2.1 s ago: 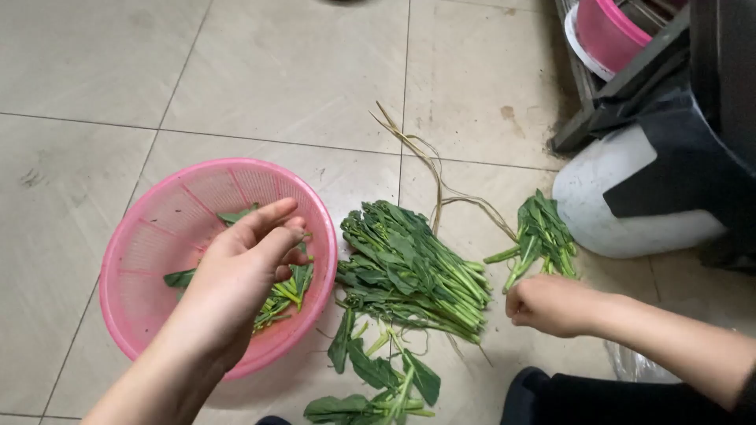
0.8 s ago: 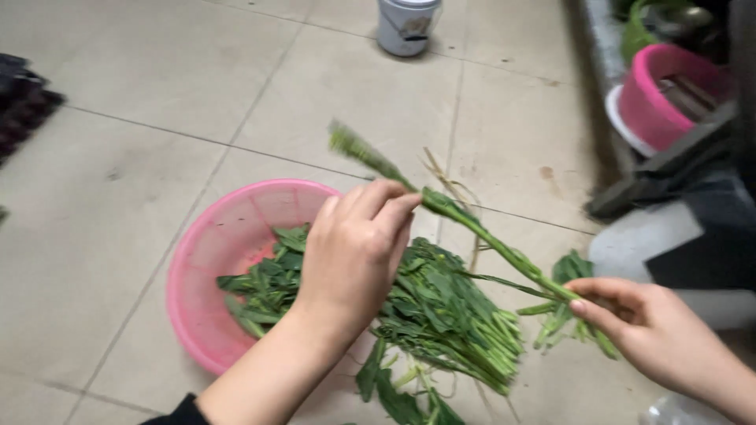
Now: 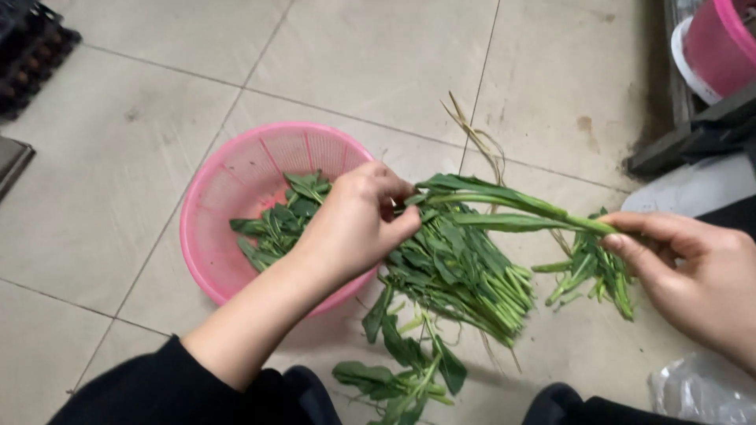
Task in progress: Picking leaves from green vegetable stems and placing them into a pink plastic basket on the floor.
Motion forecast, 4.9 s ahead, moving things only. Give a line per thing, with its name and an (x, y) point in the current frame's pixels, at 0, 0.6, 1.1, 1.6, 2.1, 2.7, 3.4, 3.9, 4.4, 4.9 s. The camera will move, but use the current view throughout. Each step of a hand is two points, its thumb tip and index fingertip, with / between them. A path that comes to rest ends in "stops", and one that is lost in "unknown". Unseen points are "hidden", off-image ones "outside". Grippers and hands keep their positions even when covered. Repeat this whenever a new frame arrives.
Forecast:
leafy green vegetable stalk: (508, 201) (508, 210) (453, 215) (428, 233) (433, 198) (437, 197) (494, 210) (472, 223) (466, 219) (492, 190)
left hand: (413, 210)/(417, 200) (399, 215)/(378, 229) (371, 170)/(352, 202) (348, 156)/(356, 165) (349, 134)/(336, 164) (245, 114)/(260, 99) (394, 149)/(407, 137) (387, 169)/(387, 190) (461, 228)/(461, 235) (519, 363)/(511, 359)
right hand: (611, 238)/(605, 223) (597, 251)/(589, 237) (528, 294)/(519, 275) (492, 308)/(478, 294) (513, 278)/(503, 262) (546, 274)/(530, 265) (578, 280)/(560, 271) (552, 291)/(531, 285) (534, 289)/(523, 281) (547, 263)/(530, 262)

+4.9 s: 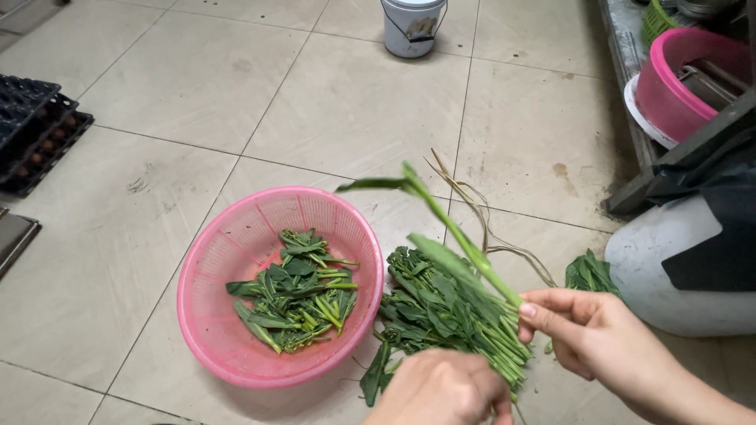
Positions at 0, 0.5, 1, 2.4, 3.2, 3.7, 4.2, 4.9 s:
leafy green vegetable stalk: (467, 246) (460, 251) (443, 277) (471, 299) (549, 230) (475, 254) (473, 295) (471, 296)
left hand: (504, 419)/(496, 415) (465, 359)/(474, 342) (408, 258)/(416, 255) (411, 280)/(422, 250) (502, 357)/(494, 355) (438, 297)/(462, 276) (448, 297)/(456, 281) (464, 307)/(463, 304)
right hand: (524, 314)/(509, 313) (531, 312)/(514, 321) (527, 329)/(501, 340) (530, 337)/(498, 335) (563, 274)/(553, 276) (524, 296)/(500, 283) (495, 314)/(479, 302) (516, 294)/(484, 286)

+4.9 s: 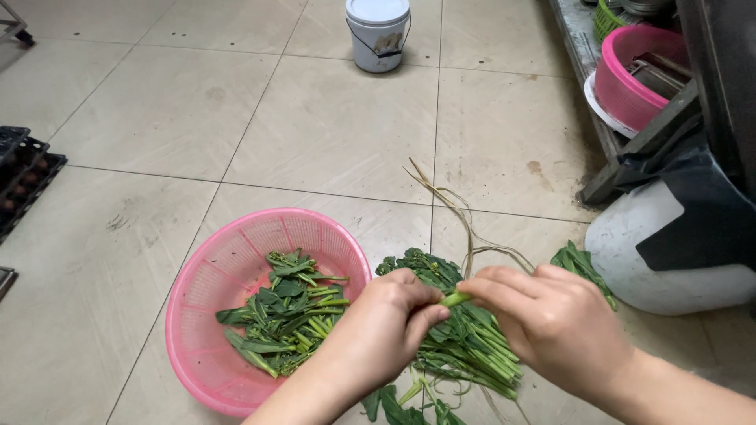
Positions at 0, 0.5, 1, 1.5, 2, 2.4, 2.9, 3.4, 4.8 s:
leafy green vegetable stalk: (454, 300) (434, 288) (458, 261) hidden hidden hidden hidden hidden hidden
green vegetable stalk with broad leaves: hidden hidden hidden hidden hidden hidden (479, 318) (465, 238) (430, 271)
left hand: (449, 311)/(447, 308) (430, 291)/(445, 289) (320, 234)/(333, 222) (253, 262)/(245, 234) outside outside outside (428, 355)/(431, 351) (328, 247)/(331, 236)
right hand: (494, 293)/(464, 288) (448, 305)/(439, 283) (486, 290)/(476, 265) (524, 410)/(491, 340) (582, 409)/(618, 405) (571, 344)/(534, 332) (509, 342)/(509, 345) (537, 318)/(529, 305) (490, 306)/(483, 328)

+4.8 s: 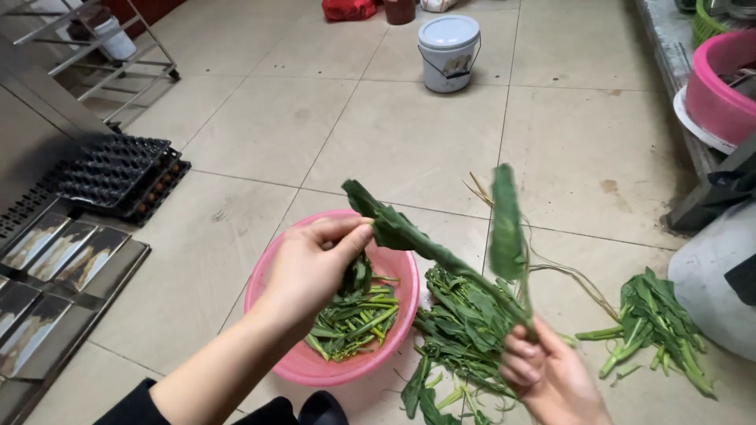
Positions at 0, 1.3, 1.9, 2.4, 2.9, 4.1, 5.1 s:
green vegetable stalk with broad leaves: (467, 269) (440, 287) (487, 258) (462, 270) (449, 263) (422, 295) (453, 240)
left hand: (369, 231)/(375, 225) (328, 249)/(339, 248) (267, 214)/(272, 208) (360, 226)/(366, 215) (381, 257)/(386, 254) (339, 222)/(339, 220) (440, 352)/(433, 354)
right hand: (535, 318)/(522, 336) (528, 318)/(504, 341) (560, 323)/(533, 344) (527, 330)/(504, 353) (486, 343)/(462, 347) (481, 348)/(460, 377) (482, 335)/(475, 364)

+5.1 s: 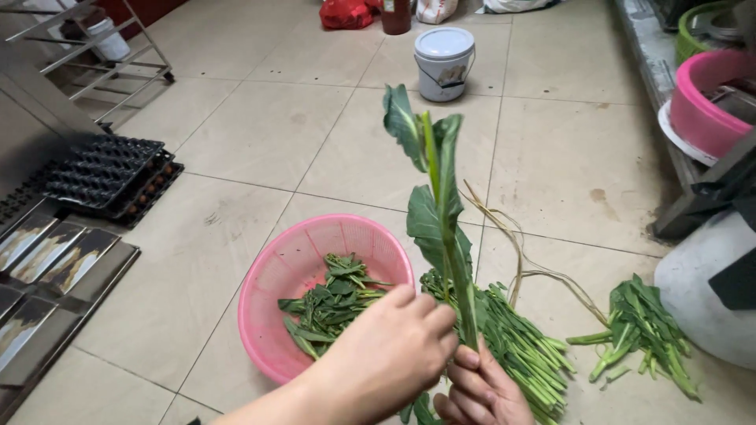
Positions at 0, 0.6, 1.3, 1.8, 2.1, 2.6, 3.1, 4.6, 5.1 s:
green vegetable stalk with broad leaves: (450, 242) (508, 235) (453, 249) (528, 244) (477, 257) (425, 290) (419, 302) (382, 319) (416, 344)
left hand: (439, 350)/(432, 352) (439, 309)/(423, 314) (445, 264)/(447, 264) (420, 397)/(435, 379) (476, 311)/(463, 295) (373, 308)/(382, 306) (374, 306)/(384, 296) (331, 304)/(344, 296) (360, 313)/(390, 303)
right hand: (478, 336)/(471, 363) (517, 328)/(521, 350) (483, 340)/(487, 383) (514, 335)/(523, 359) (467, 352)/(475, 386) (529, 318)/(537, 300) (477, 341)/(475, 307) (440, 321)/(427, 303) (439, 360)/(430, 370)

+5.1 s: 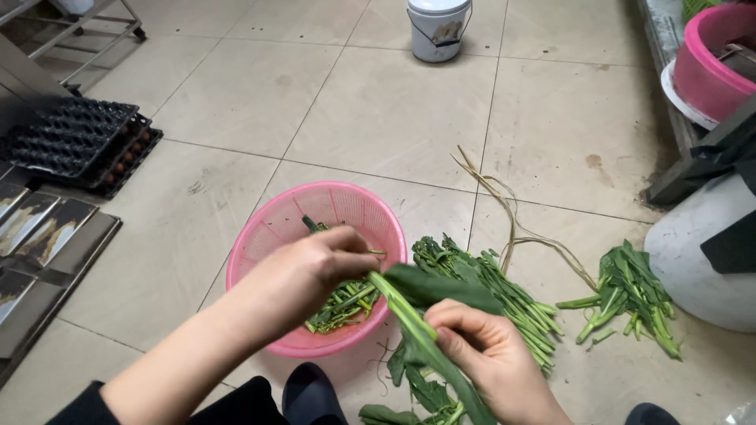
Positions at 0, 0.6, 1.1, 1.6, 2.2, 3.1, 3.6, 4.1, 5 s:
green vegetable stalk with broad leaves: (408, 316) (444, 311) (453, 352) (435, 293) (445, 291) (463, 291) (388, 277) (359, 290) (347, 264)
left hand: (349, 285)/(381, 274) (355, 265)/(414, 266) (420, 318)/(429, 314) (411, 295)/(408, 286) (441, 304)/(434, 291) (463, 327)/(449, 307) (376, 306)/(370, 297) (357, 305)/(353, 303) (349, 279)/(340, 293)
right hand: (432, 332)/(423, 342) (497, 286)/(489, 283) (512, 282)/(505, 273) (443, 322)/(441, 294) (456, 308)/(452, 289) (582, 272)/(573, 260) (723, 288)/(717, 263) (388, 306)/(379, 292) (515, 250)/(505, 250)

